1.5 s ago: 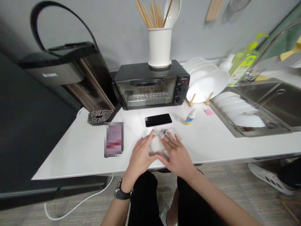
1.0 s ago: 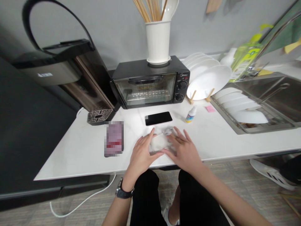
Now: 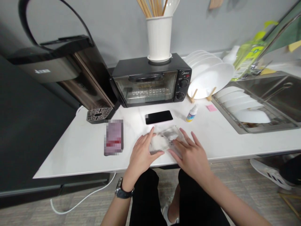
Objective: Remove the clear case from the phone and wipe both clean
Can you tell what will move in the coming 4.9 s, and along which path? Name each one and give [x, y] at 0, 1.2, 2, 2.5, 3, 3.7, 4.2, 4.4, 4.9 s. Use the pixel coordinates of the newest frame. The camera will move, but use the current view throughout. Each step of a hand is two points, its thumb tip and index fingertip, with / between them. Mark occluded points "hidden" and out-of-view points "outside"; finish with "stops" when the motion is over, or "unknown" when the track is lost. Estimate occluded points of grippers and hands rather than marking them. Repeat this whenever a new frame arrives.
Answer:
small grey cleaning cloth: [173, 136] [176, 133] [156, 142] [160, 136] [167, 133] [163, 134] [166, 136] [156, 144] [162, 136]
right hand: [170, 150]/[171, 141] [168, 149]/[172, 138] [149, 162]/[153, 144] [152, 155]/[157, 140] [157, 151]/[163, 138] [159, 153]/[160, 139] [161, 154]/[163, 140] [157, 164]/[157, 146] [158, 154]/[162, 141]

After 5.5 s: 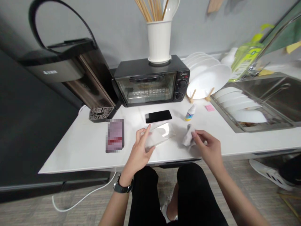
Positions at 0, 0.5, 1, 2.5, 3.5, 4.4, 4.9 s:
clear phone case: [159, 134] [163, 138] stops
small grey cleaning cloth: [189, 136] [183, 132] [156, 143] [156, 139] [163, 135] [172, 127] [172, 127]
left hand: [155, 146]/[151, 125] [158, 143]/[161, 139] [155, 146]/[159, 149] [154, 145]/[159, 147] [154, 145]/[160, 144] [155, 145]/[162, 139] [156, 145]/[162, 139]
right hand: [190, 134]/[189, 134] [184, 131]/[183, 127] [163, 151]/[154, 138] [161, 154]/[157, 135] [153, 158]/[162, 132] [162, 145]/[170, 124] [163, 145]/[171, 123]

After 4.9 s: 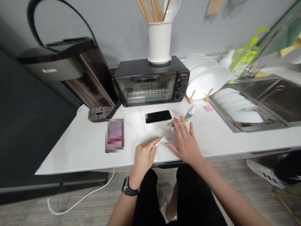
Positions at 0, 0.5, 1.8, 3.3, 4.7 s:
small grey cleaning cloth: [173, 126] [169, 129] [168, 130] [169, 127] [156, 140]
left hand: [156, 145]/[162, 138] [155, 144]/[161, 139] [155, 144]/[161, 139] [156, 144]/[162, 138] [153, 144]/[158, 146]
right hand: [163, 144]/[171, 123] [160, 147]/[167, 124] [158, 146]/[167, 124] [161, 145]/[167, 122] [154, 159]/[152, 137]

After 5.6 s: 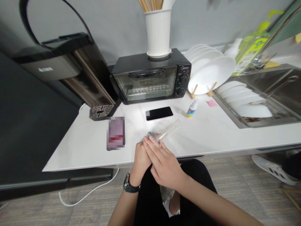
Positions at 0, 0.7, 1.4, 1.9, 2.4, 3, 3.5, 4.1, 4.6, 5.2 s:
clear phone case: [164, 134] [163, 134] [158, 125] [158, 126] [157, 122] [159, 124] [157, 123] [159, 124] stops
small grey cleaning cloth: [152, 137] [171, 120] [157, 110] [159, 110] [157, 108] [162, 108] [157, 109] [164, 108] stops
left hand: [154, 143]/[157, 144] [162, 139]/[164, 135] [146, 105]/[168, 117] [148, 107]/[167, 116] [148, 104]/[166, 116] [150, 106]/[168, 119] [149, 106]/[165, 117] [151, 106]/[169, 118] [149, 105]/[166, 116] [150, 105]/[170, 118]
right hand: [158, 159]/[146, 140] [180, 121]/[168, 112] [162, 107]/[153, 107] [158, 107]/[160, 111] [158, 106]/[156, 107] [157, 107]/[160, 111] [158, 107]/[157, 110] [156, 107]/[162, 112] [158, 107]/[159, 110] [156, 107]/[162, 111]

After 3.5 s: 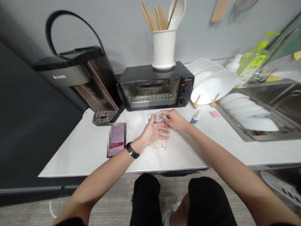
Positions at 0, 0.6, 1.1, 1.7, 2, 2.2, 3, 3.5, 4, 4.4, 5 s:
small grey cleaning cloth: [160, 117] [167, 117] [164, 118] [166, 117] [163, 117] [160, 118] [161, 117] [165, 116] [165, 118] [162, 116] [162, 115]
left hand: [152, 114]/[168, 126] [154, 115]/[172, 127] [152, 114]/[169, 125] [154, 114]/[173, 127] [153, 114]/[171, 126] [152, 114]/[170, 125] [150, 113]/[169, 124] [150, 113]/[170, 124] [152, 113]/[171, 125] [151, 113]/[168, 120] [155, 116]/[157, 106]
right hand: [161, 116]/[160, 119] [159, 116]/[165, 120] [161, 116]/[162, 119] [159, 116]/[165, 120] [159, 116]/[163, 119] [159, 116]/[162, 119] [159, 115]/[161, 118] [160, 115]/[164, 118] [160, 116]/[164, 119] [160, 115]/[162, 117] [162, 113]/[157, 111]

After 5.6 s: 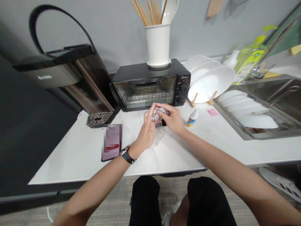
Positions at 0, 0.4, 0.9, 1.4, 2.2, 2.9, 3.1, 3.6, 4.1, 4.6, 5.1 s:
clear phone case: [158, 128] [156, 129] [157, 132] [153, 131] [156, 131] [152, 128] [140, 124] [146, 125] [147, 124] [152, 128] [155, 126]
small grey cleaning cloth: [159, 114] [157, 117] [156, 120] [154, 120] [155, 115] [155, 116] [148, 125] [152, 125] [152, 121] [152, 116] [154, 112]
left hand: [153, 121]/[154, 104] [152, 127]/[159, 113] [149, 121]/[156, 115] [143, 124]/[151, 115] [141, 118]/[150, 113] [138, 113]/[148, 110] [122, 113]/[133, 108] [125, 113]/[135, 109] [127, 112]/[136, 107] [135, 112]/[145, 108] [139, 110]/[148, 109]
right hand: [157, 111]/[152, 104] [157, 114]/[150, 109] [154, 119]/[161, 124] [151, 120]/[152, 122] [153, 115]/[156, 120] [152, 116]/[154, 122] [149, 125]/[156, 130] [149, 122]/[155, 127] [150, 119]/[153, 125] [151, 116]/[157, 124] [152, 115]/[156, 123]

